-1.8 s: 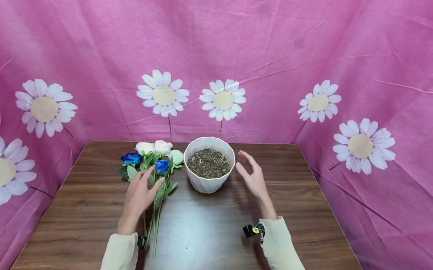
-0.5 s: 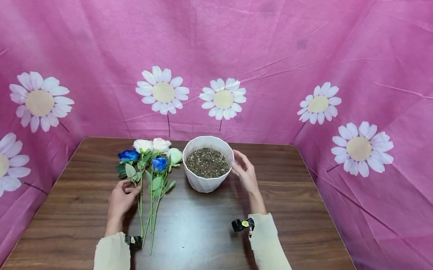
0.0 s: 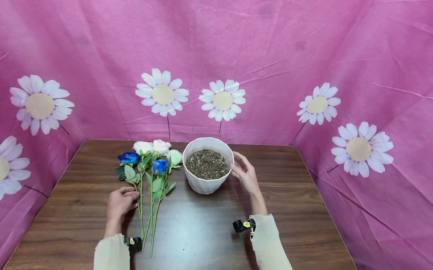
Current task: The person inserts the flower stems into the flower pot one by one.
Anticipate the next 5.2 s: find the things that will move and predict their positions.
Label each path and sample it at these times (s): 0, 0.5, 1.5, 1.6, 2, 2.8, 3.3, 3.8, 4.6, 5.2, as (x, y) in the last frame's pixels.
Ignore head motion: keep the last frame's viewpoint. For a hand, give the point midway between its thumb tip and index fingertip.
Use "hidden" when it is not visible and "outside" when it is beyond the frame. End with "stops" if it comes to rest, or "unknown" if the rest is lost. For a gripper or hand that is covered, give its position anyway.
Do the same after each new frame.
blue rose: (129, 158) (127, 157) (114, 128) (115, 124) (117, 111) (122, 98) (140, 94) (166, 92) (192, 91) (195, 101)
left hand: (139, 193) (141, 186) (146, 160) (148, 158) (154, 147) (166, 137) (179, 134) (190, 132) (201, 132) (203, 138)

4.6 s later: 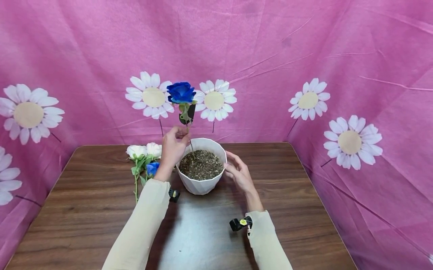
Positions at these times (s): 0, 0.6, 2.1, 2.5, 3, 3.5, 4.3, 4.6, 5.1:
blue rose: (181, 93) (186, 103) (187, 99) stops
left hand: (192, 133) (195, 139) (195, 141) (179, 142) (154, 157) (138, 171) (138, 184) (139, 185) (139, 181)

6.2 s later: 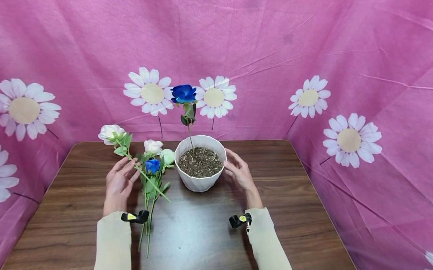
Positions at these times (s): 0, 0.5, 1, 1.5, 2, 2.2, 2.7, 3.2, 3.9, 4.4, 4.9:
white rose: (111, 134) (102, 136) (97, 112) (99, 97) (128, 72) (146, 73) (164, 77) (171, 81) (180, 92) (184, 96) (194, 103)
left hand: (133, 160) (132, 156) (139, 139) (149, 131) (169, 121) (176, 123) (185, 126) (187, 127) (189, 134) (190, 135) (195, 137)

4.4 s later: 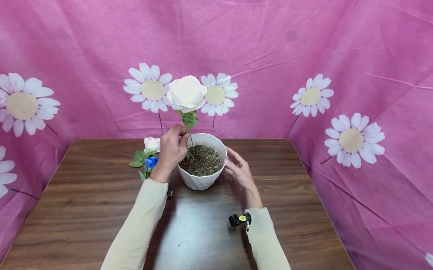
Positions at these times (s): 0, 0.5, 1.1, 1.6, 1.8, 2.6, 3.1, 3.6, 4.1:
white rose: (187, 94) (196, 101) (176, 90) (145, 79) stops
left hand: (190, 133) (196, 135) (187, 133) (183, 137) (169, 146) (147, 182) (148, 182) (144, 180) (149, 177)

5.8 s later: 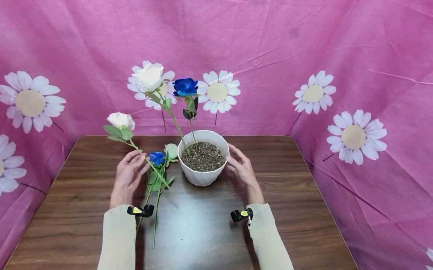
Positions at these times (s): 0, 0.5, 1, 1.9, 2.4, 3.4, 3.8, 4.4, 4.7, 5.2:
pale pink rose: (121, 121) (94, 125) (89, 113) (111, 88) (163, 98) (213, 91) (214, 95) (207, 97) (210, 92) (207, 84)
left hand: (144, 155) (138, 144) (137, 135) (173, 127) (203, 125) (219, 126) (218, 128) (214, 131) (218, 130) (210, 130)

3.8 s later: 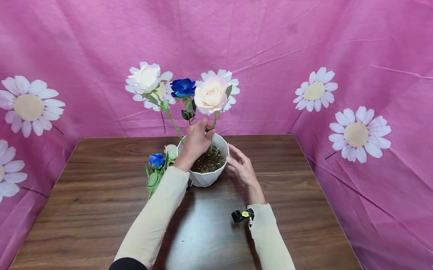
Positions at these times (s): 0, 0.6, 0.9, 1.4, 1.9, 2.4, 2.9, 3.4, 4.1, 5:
pale pink rose: (211, 95) (203, 98) (207, 92) (203, 84) stops
pale green rose: (171, 151) (171, 151) (171, 151) (171, 151) (171, 151) (171, 151) (171, 151) (173, 151) (161, 136) (112, 130)
left hand: (217, 129) (213, 131) (217, 130) (208, 131) (174, 147) (166, 173) (164, 187) (166, 184) (162, 167) (140, 150)

